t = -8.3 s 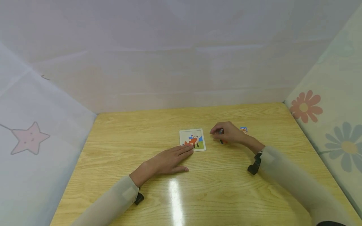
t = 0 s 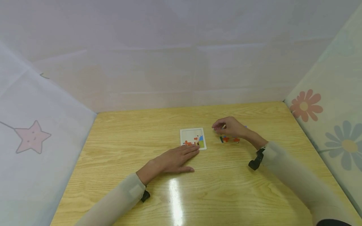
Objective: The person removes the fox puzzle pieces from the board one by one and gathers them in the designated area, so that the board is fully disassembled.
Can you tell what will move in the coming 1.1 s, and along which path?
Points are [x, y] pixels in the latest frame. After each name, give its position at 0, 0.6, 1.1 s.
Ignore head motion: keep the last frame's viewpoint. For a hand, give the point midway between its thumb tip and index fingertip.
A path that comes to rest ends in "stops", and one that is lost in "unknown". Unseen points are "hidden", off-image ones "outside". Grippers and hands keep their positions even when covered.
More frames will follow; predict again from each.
right hand: [210, 130] [196, 134] [194, 137]

